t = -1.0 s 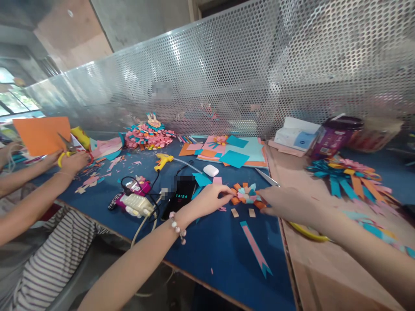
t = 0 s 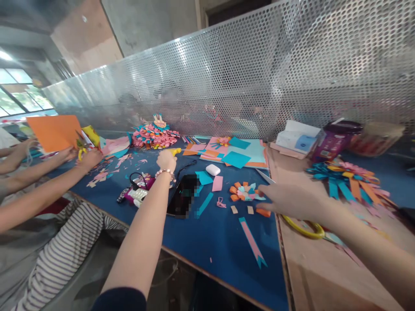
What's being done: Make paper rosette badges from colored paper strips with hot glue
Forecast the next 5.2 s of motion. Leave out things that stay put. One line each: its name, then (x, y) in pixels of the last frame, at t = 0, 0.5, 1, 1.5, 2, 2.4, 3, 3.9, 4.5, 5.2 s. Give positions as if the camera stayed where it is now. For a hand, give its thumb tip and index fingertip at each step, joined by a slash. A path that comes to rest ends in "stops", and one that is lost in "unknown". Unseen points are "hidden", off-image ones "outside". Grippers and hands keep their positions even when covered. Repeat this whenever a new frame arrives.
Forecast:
yellow hot glue gun: (174, 152) (245, 129) (326, 186) (331, 192) (280, 201) (265, 202) (263, 203) (263, 204) (263, 204) (270, 202)
orange paper loop: (263, 212) (263, 212) (266, 211) (241, 176) (233, 173) (235, 175) (235, 177) (234, 177) (235, 177) (230, 170)
left hand: (182, 150)/(177, 147) (238, 155)/(232, 153) (262, 204)/(259, 204) (254, 186)/(249, 182) (238, 170)/(235, 173) (237, 170)/(235, 177) (237, 172)/(235, 178) (237, 171)/(235, 177) (237, 172)/(233, 180) (229, 163)/(228, 168)
right hand: (259, 203)/(265, 201) (245, 144)/(235, 145) (288, 188)/(288, 180) (288, 197)/(285, 191) (260, 205)/(256, 212) (249, 209)/(255, 228) (249, 213)/(253, 229) (250, 215)/(254, 230) (250, 213)/(257, 231) (254, 204)/(252, 215)

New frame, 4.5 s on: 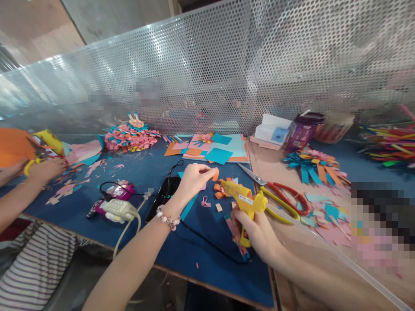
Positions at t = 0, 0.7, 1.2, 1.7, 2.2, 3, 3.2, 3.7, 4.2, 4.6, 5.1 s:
yellow hot glue gun: (244, 200) (251, 196) (179, 129) (160, 146) (142, 162) stops
orange and light blue paper rosette: (221, 190) (221, 190) (221, 190) (221, 190) (221, 190) (235, 187) stops
orange paper loop: (215, 175) (210, 168) (133, 136) (149, 139) (224, 187) (248, 203) (248, 204) (244, 198) stops
left hand: (218, 169)/(215, 177) (209, 161)/(209, 166) (130, 135)/(133, 138) (146, 138)/(149, 137) (226, 184)/(226, 188) (232, 200)/(232, 195) (231, 197)/(231, 195) (234, 196)/(236, 194) stops
right hand: (232, 211)/(239, 228) (235, 201)/(234, 212) (170, 139)/(171, 143) (161, 140)/(156, 147) (232, 190)/(223, 184) (250, 206)/(251, 203) (251, 207)/(252, 202) (247, 201)/(248, 200) stops

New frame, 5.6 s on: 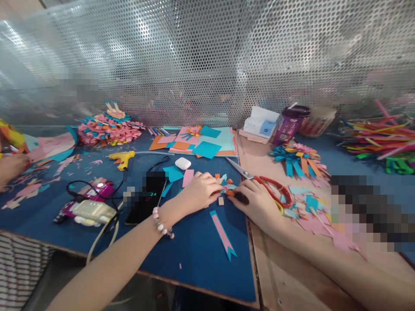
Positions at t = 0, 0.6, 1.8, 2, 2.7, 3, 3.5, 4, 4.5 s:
orange and light blue paper rosette: (222, 184) (223, 186) (227, 184) (222, 177) (223, 179) (229, 192) (231, 185) (228, 189) (228, 191)
orange paper loop: (231, 193) (230, 193) (238, 199) (232, 190) (235, 187) (241, 188) (245, 181) (242, 184) (243, 188)
left hand: (222, 195)/(224, 190) (221, 192)/(224, 191) (226, 186)/(220, 164) (219, 177)/(216, 166) (222, 180)/(215, 171) (225, 190)/(223, 191) (219, 179)/(218, 159) (228, 185)/(225, 181) (228, 187)/(226, 183)
right hand: (231, 196)/(233, 194) (239, 190)/(236, 184) (236, 183)/(236, 170) (241, 183)/(242, 179) (243, 185)/(239, 177) (250, 178)/(236, 177) (242, 186)/(240, 163) (240, 186)/(234, 180) (236, 190)/(232, 190)

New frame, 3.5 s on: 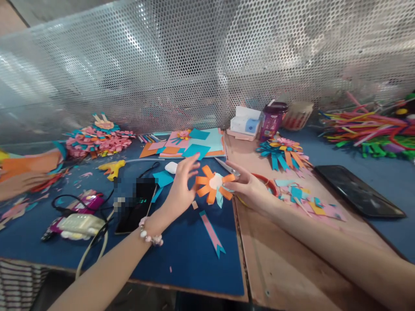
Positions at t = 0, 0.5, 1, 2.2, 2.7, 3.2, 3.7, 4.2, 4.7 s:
orange and light blue paper rosette: (215, 184) (212, 188) (213, 190) stops
orange paper loop: (229, 179) (225, 182) (226, 186) (227, 188) (228, 186) (228, 190) hidden hidden hidden
left hand: (204, 179)/(202, 160) (212, 184)/(210, 180) (212, 186)/(211, 182) (214, 187)/(212, 185) (216, 186)/(214, 184) stops
right hand: (225, 184)/(225, 162) (223, 184)/(219, 178) (220, 188)/(217, 189) (219, 191)/(221, 193) stops

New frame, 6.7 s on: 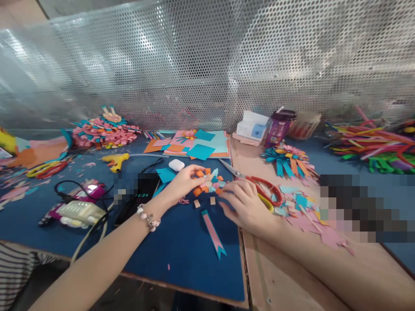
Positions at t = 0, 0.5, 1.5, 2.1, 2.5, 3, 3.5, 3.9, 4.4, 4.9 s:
left hand: (209, 178)/(207, 170) (205, 178)/(206, 171) (203, 200)/(204, 203) (202, 198)/(203, 199) (204, 199)/(204, 198) (204, 197)/(205, 198) (209, 201)/(210, 202) (211, 202)/(213, 202) (213, 206)/(216, 202) (213, 209)/(218, 203)
right hand: (222, 202)/(219, 196) (215, 202)/(213, 201) (218, 198)/(213, 195) (218, 198)/(214, 195) (217, 200)/(213, 196) (216, 201)/(213, 198) (218, 199)/(212, 196) (218, 200)/(214, 202) (218, 202)/(215, 203) (218, 204)/(211, 204)

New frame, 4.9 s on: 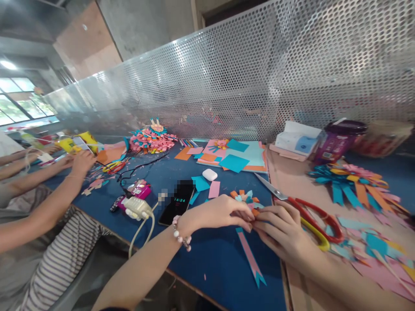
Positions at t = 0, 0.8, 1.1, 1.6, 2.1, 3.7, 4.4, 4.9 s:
yellow hot glue gun: hidden hidden hidden hidden hidden (139, 170) (156, 145) (209, 141)
left hand: (252, 232)/(257, 225) (251, 231)/(256, 222) (248, 227)/(253, 221) (242, 219)/(242, 218) (241, 221)/(241, 221) (171, 174)/(167, 176) (155, 140)/(157, 141) (207, 148)/(210, 150)
right hand: (258, 226)/(249, 224) (257, 224)/(252, 224) (256, 222)/(253, 221) (255, 220)/(252, 216) (255, 218)/(251, 215) (258, 224)/(252, 225) (264, 219)/(255, 218) (216, 166)/(217, 156)

